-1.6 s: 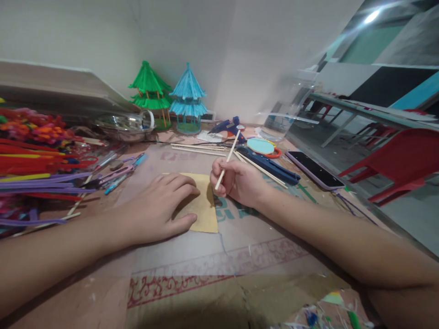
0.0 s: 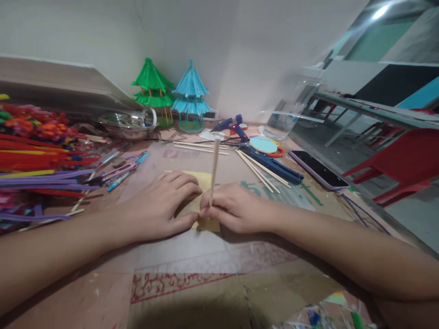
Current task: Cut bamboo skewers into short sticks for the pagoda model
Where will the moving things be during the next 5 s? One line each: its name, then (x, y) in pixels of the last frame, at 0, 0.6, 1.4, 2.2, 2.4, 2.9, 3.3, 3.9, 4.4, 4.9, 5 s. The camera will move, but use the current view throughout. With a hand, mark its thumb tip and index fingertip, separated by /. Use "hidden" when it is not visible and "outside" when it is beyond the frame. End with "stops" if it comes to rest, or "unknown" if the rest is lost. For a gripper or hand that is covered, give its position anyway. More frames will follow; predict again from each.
bamboo skewer: (213, 178) (233, 146) (246, 178) hidden hidden hidden hidden hidden hidden hidden hidden
bamboo skewer: (201, 144) (201, 144) (201, 144) (201, 144) (188, 142) (212, 159) (230, 162) (214, 175) (215, 178) (219, 155) (223, 162)
right hand: (202, 199)/(205, 210) (212, 161)/(217, 174) (238, 156)/(228, 163) (205, 148)/(202, 147) (195, 154)/(191, 152) (216, 161)/(200, 159) (216, 169)/(220, 192) (203, 193)/(204, 200) (199, 191)/(203, 201) (205, 183)/(204, 190) (203, 185)/(204, 194)

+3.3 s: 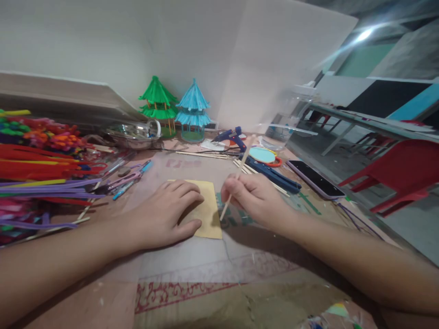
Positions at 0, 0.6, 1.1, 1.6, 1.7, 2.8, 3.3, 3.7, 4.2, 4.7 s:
bamboo skewer: (237, 178) (220, 186) (221, 189) (224, 168) (228, 175) (228, 183) (223, 182) (223, 177) (234, 169) (233, 170)
right hand: (220, 180)/(223, 202) (207, 202)/(207, 209) (203, 200)/(206, 210) (208, 192)/(207, 199) (207, 195)/(208, 203) (209, 198)/(212, 210) (208, 197)/(208, 207) (208, 197)/(209, 205) (223, 165)/(224, 172) (222, 163)/(223, 174)

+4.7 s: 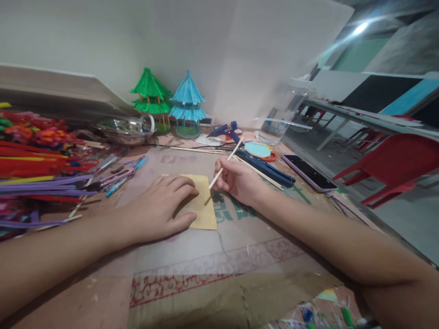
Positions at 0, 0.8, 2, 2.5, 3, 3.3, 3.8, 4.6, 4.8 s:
bamboo skewer: (198, 151) (198, 151) (206, 148) (221, 164) (220, 159) (222, 160) (224, 157) (219, 162) (217, 175)
right hand: (217, 158)/(218, 169) (215, 158)/(212, 159) (211, 152)/(197, 152) (207, 170)/(208, 178) (202, 173)/(207, 183) (214, 161)/(214, 175) (207, 170)/(214, 177) (207, 189)/(209, 198) (204, 199)/(210, 210)

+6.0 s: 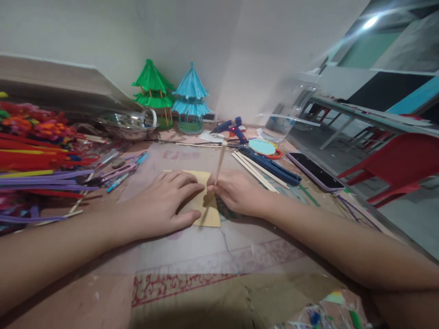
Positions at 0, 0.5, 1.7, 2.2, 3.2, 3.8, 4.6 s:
bamboo skewer: (217, 174) (227, 172) (220, 158) (226, 163) (232, 157) (247, 142) (243, 183)
right hand: (207, 194)/(207, 201) (208, 197)/(208, 209) (206, 187)/(207, 197) (205, 190)/(208, 203) (222, 157)/(223, 165) (221, 158)/(218, 166) (209, 146)/(207, 147)

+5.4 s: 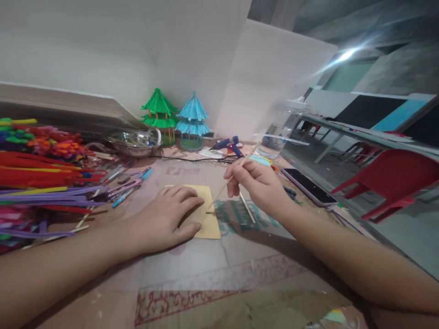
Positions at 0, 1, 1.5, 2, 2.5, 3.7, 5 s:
bamboo skewer: (235, 175) (230, 175) (228, 176) (216, 186) (218, 175) (223, 184) (225, 181)
yellow sandpaper sheet: (202, 212) (204, 211) (203, 212) (201, 213) (203, 211) (203, 213) (205, 220)
left hand: (199, 223)/(204, 204) (201, 222)/(205, 204) (200, 222)/(204, 204) (201, 223)/(204, 208) (200, 223)/(204, 206) (200, 228)/(204, 213) (201, 238)/(209, 216)
right hand: (227, 168)/(225, 177) (218, 178)/(220, 186) (213, 189)/(217, 196) (205, 206)/(204, 211) (209, 201)/(209, 207) (207, 211)/(212, 219) (210, 209)/(212, 216)

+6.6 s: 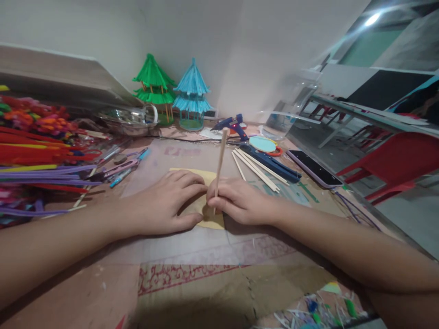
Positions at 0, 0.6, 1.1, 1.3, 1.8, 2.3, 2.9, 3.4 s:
bamboo skewer: (220, 171) (234, 144) (233, 153) (233, 153) (229, 155) (230, 155) (225, 169) (216, 166)
right hand: (209, 192)/(210, 201) (216, 164)/(219, 173) (224, 153)/(227, 162) (225, 156)/(227, 162) (220, 156)/(220, 174) (211, 168)/(218, 172) (207, 189)/(213, 199) (206, 187)/(206, 193)

